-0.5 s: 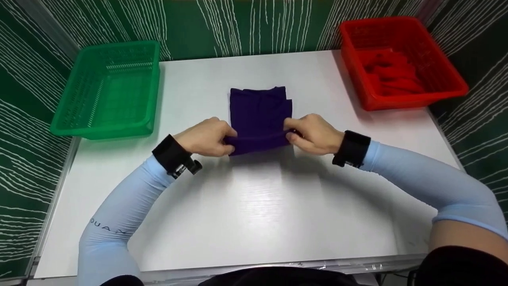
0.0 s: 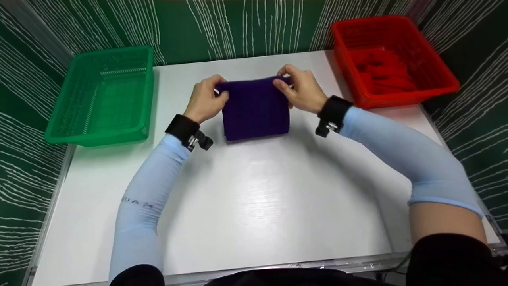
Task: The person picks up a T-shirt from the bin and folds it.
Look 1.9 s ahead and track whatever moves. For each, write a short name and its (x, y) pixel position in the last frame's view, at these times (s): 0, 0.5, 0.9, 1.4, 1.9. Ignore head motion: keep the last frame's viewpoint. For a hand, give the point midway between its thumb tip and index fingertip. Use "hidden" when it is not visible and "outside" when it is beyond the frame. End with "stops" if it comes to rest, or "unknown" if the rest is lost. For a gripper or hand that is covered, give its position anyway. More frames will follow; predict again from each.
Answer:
left hand: (238, 89) (242, 83) (238, 94) (263, 102) unknown
right hand: (286, 81) (286, 75) (285, 79) (265, 93) unknown

